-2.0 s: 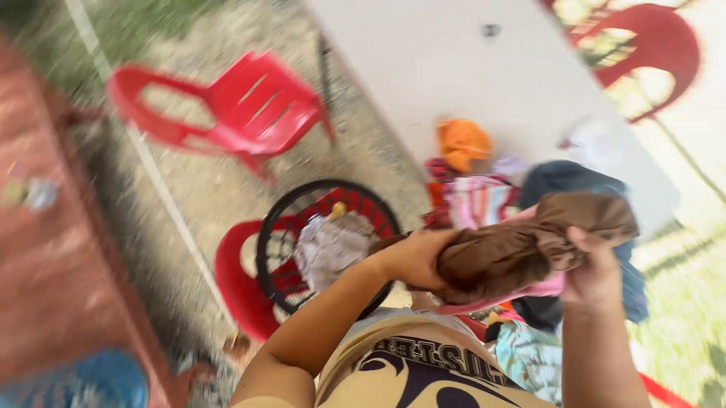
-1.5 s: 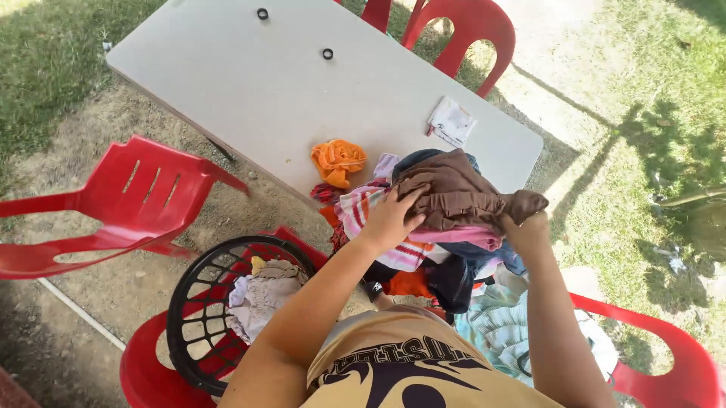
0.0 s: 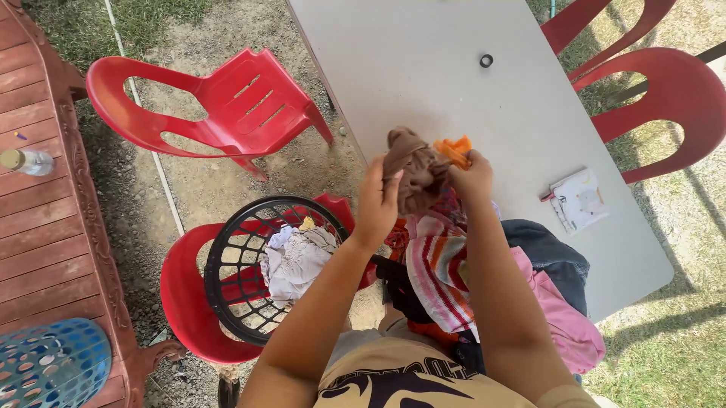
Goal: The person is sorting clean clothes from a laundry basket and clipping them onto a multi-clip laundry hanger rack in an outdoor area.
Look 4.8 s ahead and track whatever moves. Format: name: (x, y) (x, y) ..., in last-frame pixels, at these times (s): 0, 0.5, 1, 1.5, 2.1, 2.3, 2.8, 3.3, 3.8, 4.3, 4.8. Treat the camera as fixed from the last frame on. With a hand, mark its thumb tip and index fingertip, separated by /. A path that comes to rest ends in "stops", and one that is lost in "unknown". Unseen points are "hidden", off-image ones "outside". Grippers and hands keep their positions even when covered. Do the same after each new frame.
brown garment: (415, 170) (437, 135) (386, 131) stops
white elastic-waist shorts: (297, 263) (297, 263) (297, 263) (306, 268) (323, 288) (354, 299) (427, 335) (467, 289) (415, 290) (433, 159) (432, 157)
left hand: (398, 168)/(398, 157) (460, 184)/(434, 145) (292, 249)/(291, 242) (300, 275)/(298, 266) (295, 293)/(289, 271) (314, 282)/(306, 263) (393, 292)/(396, 258) (387, 245)/(383, 236) (368, 257)/(353, 260) (438, 233)/(429, 198) (332, 289)/(340, 283)
right hand: (452, 169)/(457, 163) (468, 169)/(486, 142) (348, 262)/(343, 250) (332, 292)/(326, 282) (371, 279)/(369, 258) (409, 307)/(405, 283) (500, 344)/(522, 330) (559, 306)/(591, 291) (489, 293)/(490, 267) (450, 236)/(465, 208) (362, 298)/(355, 291)

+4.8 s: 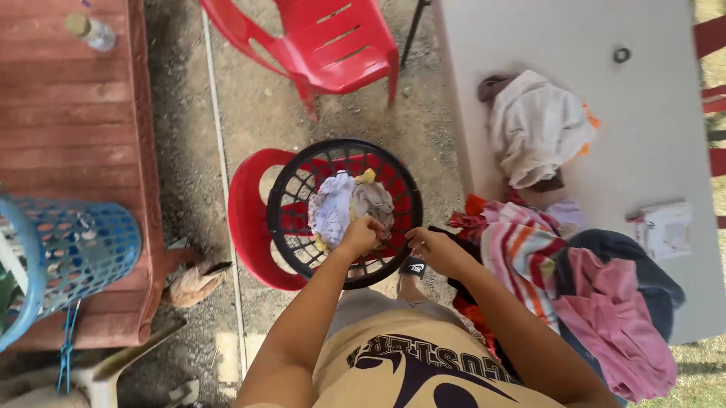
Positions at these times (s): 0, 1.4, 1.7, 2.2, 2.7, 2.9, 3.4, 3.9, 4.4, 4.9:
pale lavender shirt: (332, 207) (422, 222) (542, 264) (632, 325) (565, 333) stops
beige ribbed garment: (373, 205) (373, 205) (373, 205) (373, 205) (373, 205) (373, 205) (368, 203) (355, 221) (480, 232) (571, 277)
left hand: (376, 235)/(384, 230) (384, 183)/(383, 183) (513, 266)/(537, 246) (621, 259)/(632, 247) (436, 258)/(440, 250) (366, 236)/(369, 226) (374, 226)/(373, 223) (320, 205)/(329, 192) (454, 172)/(476, 164) (549, 257)/(582, 230)
right hand: (417, 246)/(408, 238) (465, 236)/(461, 227) (548, 310)/(548, 286) (689, 378)/(724, 375) (437, 253)/(428, 239) (384, 254)/(378, 241) (385, 254)/(376, 235) (387, 226)/(395, 219) (555, 287)/(561, 271) (647, 343)/(720, 343)

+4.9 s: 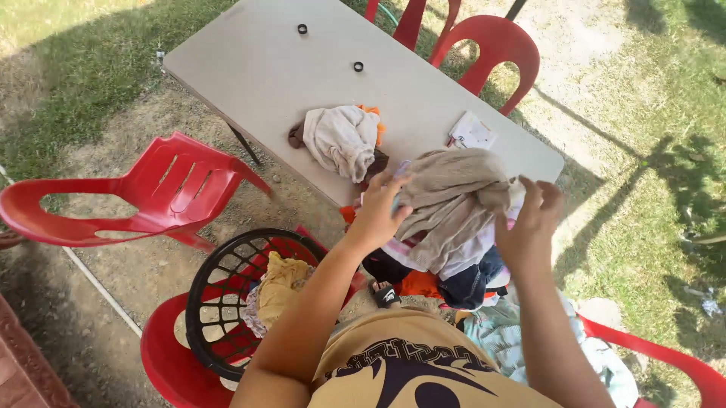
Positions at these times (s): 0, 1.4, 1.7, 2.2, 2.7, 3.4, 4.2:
yellow garment: (279, 286) (296, 313) (294, 316) (321, 319) (311, 314) (331, 339) (317, 314)
grey floral-print garment: (253, 312) (253, 312) (193, 302) (248, 287) (239, 274) (251, 314) (264, 267)
cream garment with red dots: hidden (255, 272) (255, 272) (255, 272) (281, 272) (246, 310) (286, 253)
navy blue garment: hidden hidden (241, 283) (241, 283) (241, 283) (302, 280) (217, 272)
left hand: (407, 208)/(407, 177) (285, 291)/(290, 290) (296, 314)/(283, 299) (309, 303)/(316, 296) (314, 297)/(304, 288) (309, 285)/(280, 294) (238, 299)/(223, 281)
right hand: (497, 212)/(516, 180) (342, 309)/(337, 301) (336, 317)/(325, 292) (336, 314)/(323, 302) (328, 308)/(307, 282) (313, 350)/(302, 323) (306, 289)/(308, 264)

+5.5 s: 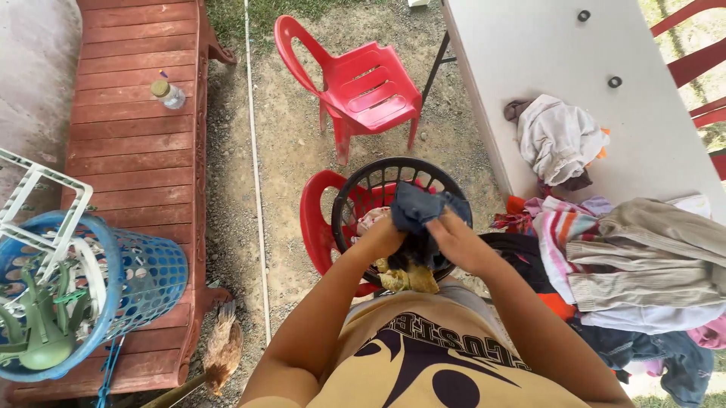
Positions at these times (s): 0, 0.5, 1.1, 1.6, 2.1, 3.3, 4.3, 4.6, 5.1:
navy blue garment: (424, 213) (387, 240) stops
blue clip hanger: (110, 374) (110, 374) (110, 374) (110, 374) (110, 374) (200, 401) (428, 230) (475, 211) (466, 191)
left hand: (405, 227)/(408, 224) (398, 274)/(396, 266) (399, 286)/(396, 290) (323, 311)/(336, 319) (231, 327)/(225, 329) (197, 391)/outside (387, 267)/(383, 275) (420, 222)/(413, 249) (454, 236)/(447, 211)
right hand: (434, 216)/(427, 211) (404, 277)/(398, 263) (406, 305)/(396, 291) (345, 335)/(344, 333) (234, 350)/(211, 338) (221, 352)/(210, 343) (463, 268)/(439, 253) (518, 235)/(481, 229) (443, 229)/(441, 211)

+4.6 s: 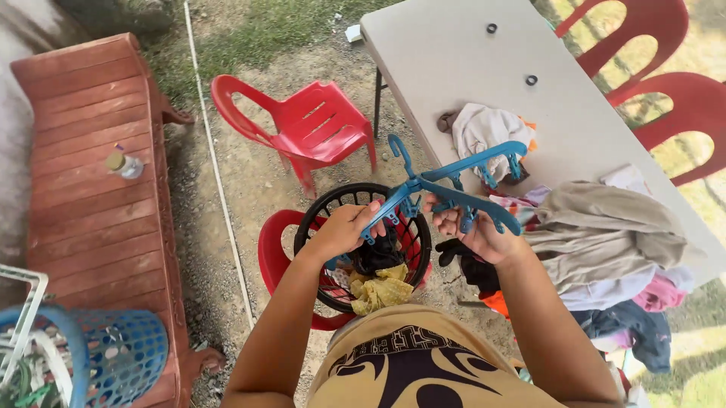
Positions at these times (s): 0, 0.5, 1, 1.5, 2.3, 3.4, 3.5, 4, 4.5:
white elastic-waist shorts: (490, 136) (490, 136) (490, 136) (475, 137) (394, 241) (359, 263) (364, 259) (356, 247) (341, 238)
blue clip hanger: (417, 184) (408, 168) (360, 179) (371, 164) (341, 183) (358, 197) (364, 196) (352, 186) (302, 161)
left hand: (375, 207)/(376, 236) (407, 212)/(399, 193) (357, 180)/(354, 183) (356, 176)/(351, 163) (344, 183)/(333, 187) (356, 208)/(370, 218) (355, 215)/(364, 218) (339, 197)/(356, 210) (296, 180)/(308, 184)
right hand: (461, 198)/(430, 201) (397, 209)/(392, 194) (477, 164)/(475, 160) (475, 176)/(488, 168) (400, 273)/(393, 271) (375, 234)/(367, 220) (378, 231)/(371, 218) (381, 225)/(368, 217) (384, 230)/(388, 232)

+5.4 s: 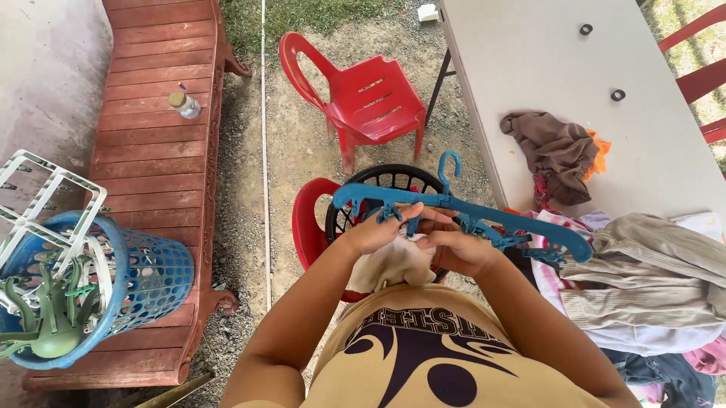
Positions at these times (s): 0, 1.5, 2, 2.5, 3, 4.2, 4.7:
brown garment: (554, 152) (554, 152) (554, 152) (513, 144) (521, 139) (418, 245) (438, 249)
white elastic-waist shorts: (394, 258) (392, 220) (398, 229) (409, 212) (416, 203) (403, 213) (382, 223)
blue clip hanger: (447, 204) (404, 186) (406, 189) (413, 174) (416, 157) (402, 183) (383, 166)
left hand: (423, 203)/(447, 222) (387, 206)/(385, 195) (378, 195)/(378, 204) (402, 191)/(408, 189) (388, 160)/(401, 166) (408, 225)/(419, 212) (365, 197)/(375, 187)
right hand: (423, 240)/(410, 224) (429, 197)/(424, 192) (436, 195)/(433, 192) (531, 176)/(546, 178) (520, 171)/(523, 168) (431, 239)/(431, 229) (439, 230)/(438, 223)

